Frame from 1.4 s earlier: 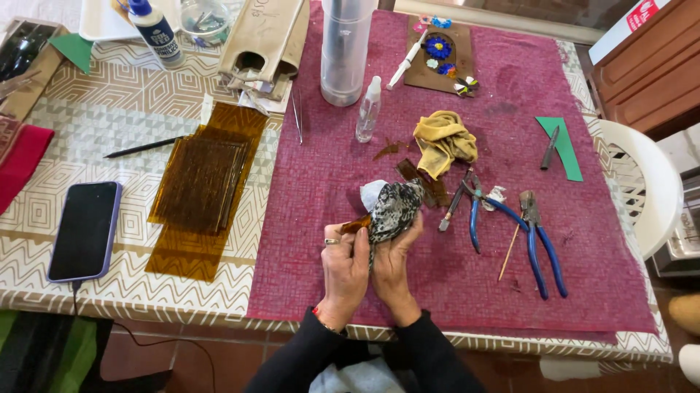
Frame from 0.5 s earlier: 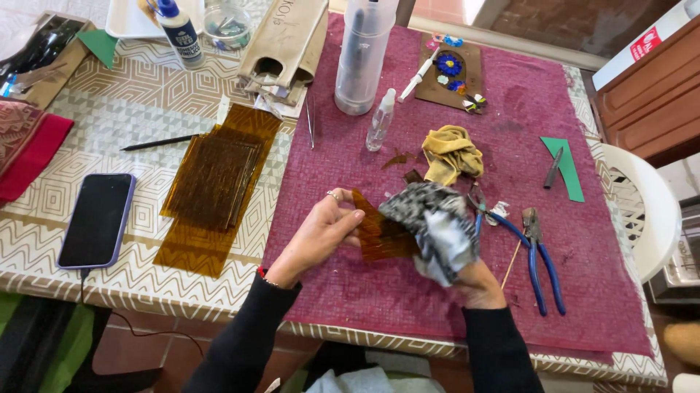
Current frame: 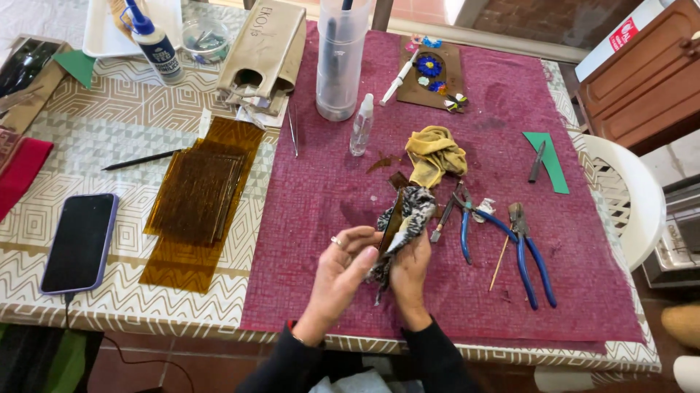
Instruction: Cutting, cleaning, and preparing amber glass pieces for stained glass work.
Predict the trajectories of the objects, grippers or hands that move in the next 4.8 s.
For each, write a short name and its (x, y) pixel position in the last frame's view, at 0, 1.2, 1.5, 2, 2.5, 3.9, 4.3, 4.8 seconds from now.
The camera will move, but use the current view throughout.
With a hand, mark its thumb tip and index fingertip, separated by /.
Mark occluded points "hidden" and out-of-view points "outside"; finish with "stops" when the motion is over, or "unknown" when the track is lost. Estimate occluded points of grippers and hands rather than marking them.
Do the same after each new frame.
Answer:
black-and-white patterned cloth: (406, 224) (420, 247) (396, 219) (397, 218) (398, 219) (393, 222) (401, 219) (413, 229)
triangular amber glass piece: (390, 227) (378, 232) (363, 255) (369, 252) (375, 250) (368, 253) (371, 258) (358, 249)
left hand: (371, 250)/(372, 230) (357, 239)/(370, 237) (371, 253)/(374, 245) (377, 253)/(379, 247) (376, 259)/(378, 251) (372, 254)/(373, 250) (376, 260)/(378, 252) (352, 236)/(356, 241)
right hand: (405, 231)/(399, 222) (418, 218)/(405, 208) (395, 222)/(392, 211) (405, 220)/(389, 216) (400, 220)/(388, 217) (394, 226)/(388, 221) (419, 207)/(399, 199) (430, 220)/(424, 229)

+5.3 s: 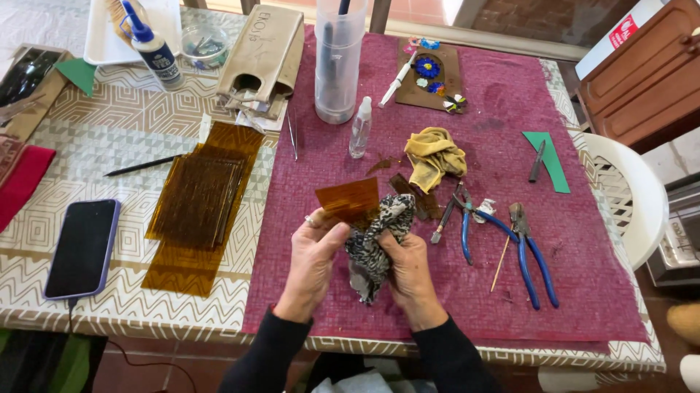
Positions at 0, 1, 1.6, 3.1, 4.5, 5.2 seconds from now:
black-and-white patterned cloth: (378, 240) (395, 226) (386, 265) (430, 243) (555, 260) (516, 226)
triangular amber glass piece: (351, 203) (362, 207) (347, 196) (204, 173) (209, 197) (209, 197)
left hand: (344, 226)/(343, 203) (367, 219)/(371, 210) (346, 193)/(347, 187) (208, 183)/(181, 162) (404, 197)/(415, 191) (372, 228)/(371, 219)
right hand: (384, 232)/(374, 229) (389, 229)/(384, 228) (394, 263)/(385, 259) (442, 244)/(421, 237) (592, 255)/(540, 245) (458, 222)/(459, 214)

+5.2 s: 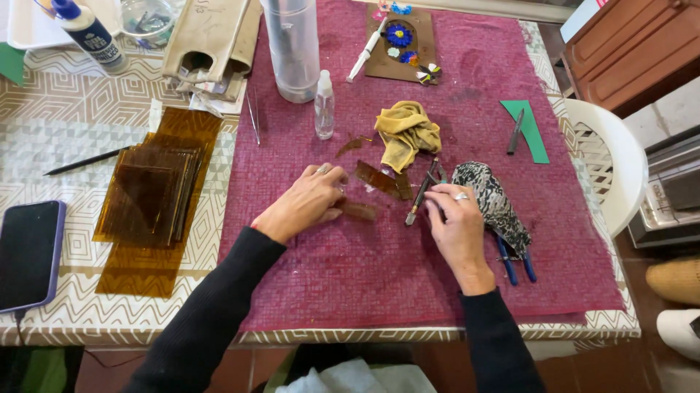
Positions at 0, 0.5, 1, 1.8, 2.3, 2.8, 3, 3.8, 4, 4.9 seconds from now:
wide amber glass strip: (355, 210) (338, 255) (336, 257) (341, 239) (344, 240) (344, 241) (335, 245) (336, 245) (336, 243) (331, 239)
narrow amber glass strip: (377, 179) (370, 177) (371, 180) (275, 202) stops
pen-style glass cutter: (421, 194) (421, 194) (421, 194) (421, 194) (421, 194) (430, 196) (428, 206) (409, 231) (418, 235) (415, 241)
left hand: (338, 213)/(336, 203) (322, 261)/(325, 244) (321, 266)/(321, 248) (327, 236)/(320, 221) (349, 261)/(331, 206) (348, 269)/(355, 258) (318, 267)/(326, 258) (346, 281)/(329, 255) (342, 278)/(329, 251) (322, 292)/(329, 264)
right hand: (427, 202)/(429, 194) (378, 193)/(380, 173) (375, 193)/(375, 181) (396, 234)/(403, 224) (421, 217)/(426, 211) (421, 201)/(435, 189) (424, 215)/(427, 208) (416, 213)/(398, 216) (430, 217)/(410, 219) (428, 220)/(409, 225)

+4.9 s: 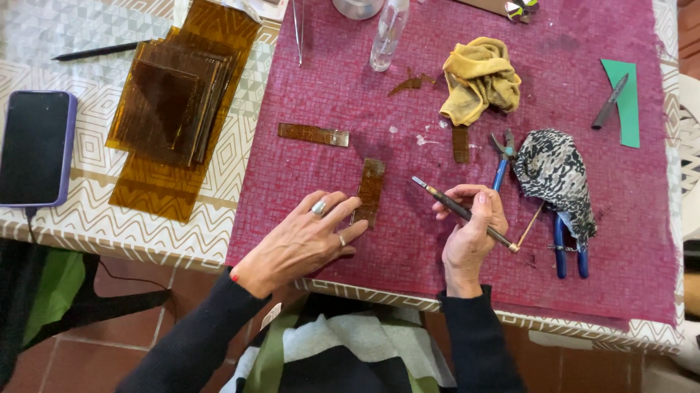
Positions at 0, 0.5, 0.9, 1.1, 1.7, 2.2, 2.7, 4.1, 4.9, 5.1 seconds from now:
wide amber glass strip: (370, 192) (366, 200) (366, 199) (374, 199) (382, 205) (381, 206) (388, 199) (380, 203) (380, 204) (384, 199)
pen-style glass cutter: (465, 213) (467, 214) (470, 206) (473, 208) (486, 216) (466, 192) (456, 186) (441, 175) (430, 178) (438, 178)
left hand: (350, 248)/(362, 220) (338, 206)/(383, 183) (353, 203)/(384, 187) (353, 201)/(380, 181) (386, 242)/(365, 217) (373, 252)/(369, 228) (375, 235)/(387, 203) (377, 241)/(381, 221) (367, 266)/(375, 236) (372, 240)/(373, 214)
right hand: (488, 192)/(461, 193) (492, 195)/(466, 192) (482, 191)/(468, 185) (464, 190)/(468, 185) (504, 200)/(488, 188) (505, 161)/(466, 162) (486, 157)/(458, 169) (474, 152)/(449, 180) (469, 155)/(442, 182) (481, 153)/(452, 180)

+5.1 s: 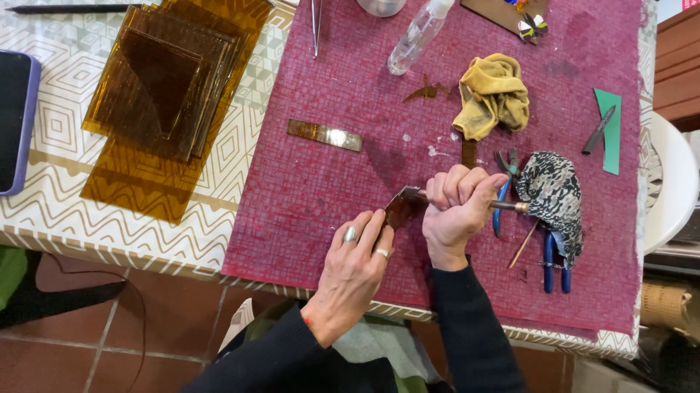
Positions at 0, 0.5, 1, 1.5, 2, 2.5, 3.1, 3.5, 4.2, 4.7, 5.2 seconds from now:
wide amber glass strip: (398, 212) (386, 205) (384, 205) (383, 205) (380, 206) (382, 207) (386, 205) (390, 206) (399, 206) (403, 212) (419, 283)
pen-style glass cutter: (466, 200) (461, 206) (455, 206) (452, 209) (448, 209) (446, 217) (450, 235) (456, 247) (503, 244) (481, 190) (500, 206)
left hand: (381, 253)/(386, 226) (377, 259)/(390, 225) (386, 253)/(388, 226) (387, 251)/(387, 226) (386, 251)/(387, 227) (383, 249)/(384, 227) (380, 254)/(386, 230) (379, 255)/(387, 233) (383, 234)/(394, 209) (394, 219)/(391, 202) (407, 286)/(422, 271)
right hand: (507, 178)/(469, 198) (493, 184)/(458, 205) (485, 182)/(453, 205) (480, 186)/(449, 208) (475, 184)/(446, 207) (468, 191)/(443, 215) (470, 209)/(444, 233) (475, 222)/(448, 242) (516, 220)/(485, 236) (463, 190)/(479, 177) (411, 313)/(426, 297)

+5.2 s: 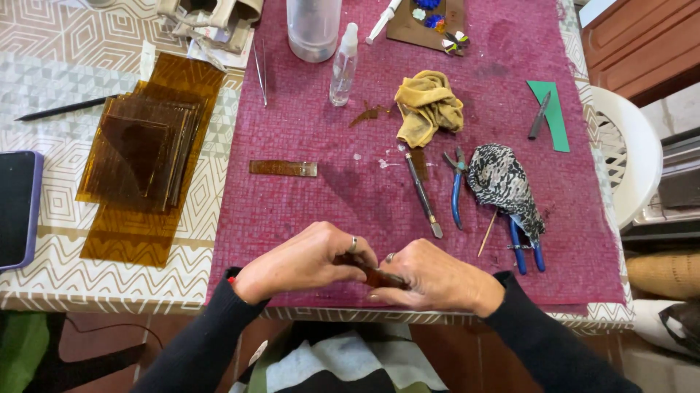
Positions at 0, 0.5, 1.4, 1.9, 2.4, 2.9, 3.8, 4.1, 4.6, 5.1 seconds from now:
wide amber glass strip: (372, 273) (374, 361) (347, 219) (343, 211) (352, 213) (349, 212) (383, 220) stops
small clear spray bottle: (343, 66) (343, 66) (343, 66) (343, 66) (343, 66) (335, 64) (431, 251) (428, 250) (421, 240) (409, 235)
left hand: (360, 276)/(372, 261) (366, 379)/(356, 381) (354, 222)/(365, 195) (348, 207)/(353, 195) (351, 201)/(350, 180) (336, 224)/(328, 194) (315, 253)/(315, 244) (274, 250)/(271, 239) (270, 260)/(244, 252) (273, 259)/(246, 250)
right hand: (374, 303)/(387, 288) outside/(400, 375) (360, 165)/(372, 143) (403, 167)/(404, 159) (454, 158)/(455, 150) (317, 79)/(346, 24) (410, 240)/(422, 192) (407, 239)/(411, 199) (406, 233)/(410, 187) (399, 242)/(399, 203)

